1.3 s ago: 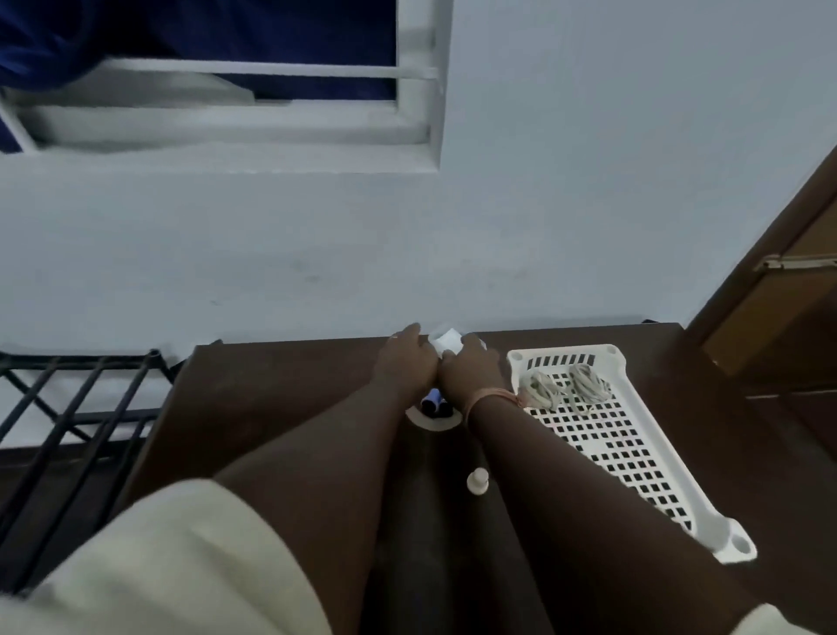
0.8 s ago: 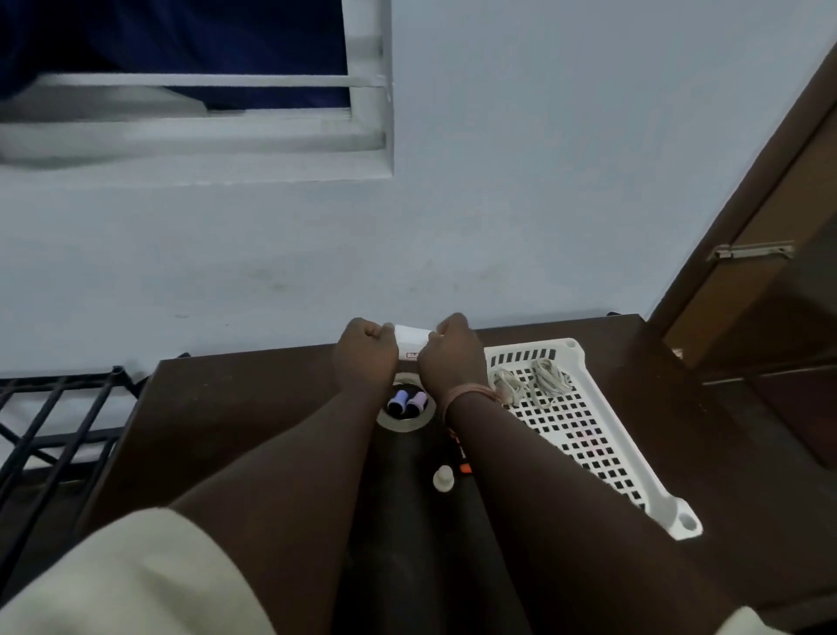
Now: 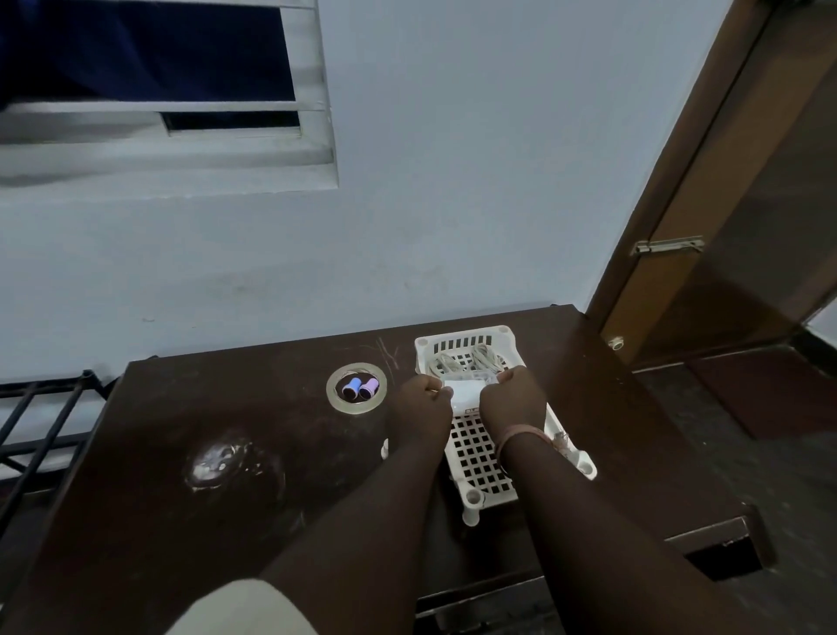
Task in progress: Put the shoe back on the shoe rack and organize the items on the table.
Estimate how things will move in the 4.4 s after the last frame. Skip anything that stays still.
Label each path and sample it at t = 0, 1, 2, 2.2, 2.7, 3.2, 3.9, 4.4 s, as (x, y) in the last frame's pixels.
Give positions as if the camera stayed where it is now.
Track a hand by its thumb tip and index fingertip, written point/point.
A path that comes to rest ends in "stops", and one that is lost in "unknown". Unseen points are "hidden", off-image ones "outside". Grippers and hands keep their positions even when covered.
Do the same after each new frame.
orange and black highlighter: hidden (399, 402) (508, 390) stops
small white bottle: (385, 449) hidden (425, 401) (436, 398) (526, 423) (534, 430) hidden hidden
left hand: (446, 388)/(443, 389) (383, 446)/(395, 438) (426, 404)/(427, 405) (437, 403)/(441, 397) (474, 406)/(486, 387) (341, 400)/(349, 391) (376, 381)/(373, 381) (362, 381)/(361, 382)
right hand: (500, 393)/(497, 381) (382, 419)/(389, 411) (516, 403)/(515, 394) (531, 398)/(524, 395) (527, 439)/(532, 429) (549, 429)/(551, 424) (507, 392)/(528, 405) (480, 386)/(492, 402)

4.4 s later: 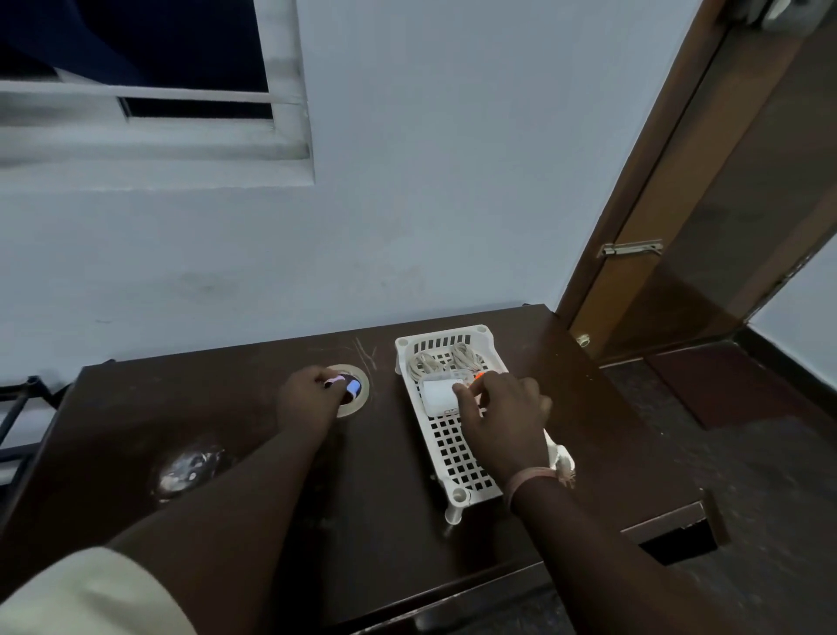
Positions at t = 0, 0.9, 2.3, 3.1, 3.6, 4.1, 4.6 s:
small bottle with lilac cap: (336, 381) (533, 436) (526, 447) (526, 447) hidden hidden hidden
small bottle with blue cap: (352, 389) (348, 392) (534, 461) (524, 468) hidden hidden hidden
roll of clear tape: (341, 390) (341, 390) (341, 390) (338, 392) (402, 394) (470, 442) (464, 442)
left hand: (341, 382)/(340, 383) (323, 394)/(328, 394) (370, 414)/(381, 413) (322, 421)/(325, 391) (382, 425)/(392, 416) (455, 480)/(465, 461) (459, 455)/(446, 450)
right hand: (462, 385)/(474, 400) (534, 435)/(529, 409) (533, 460)/(531, 456) (541, 443)/(541, 457) (493, 406)/(497, 422) (512, 436)/(509, 430) (494, 427)/(493, 420)

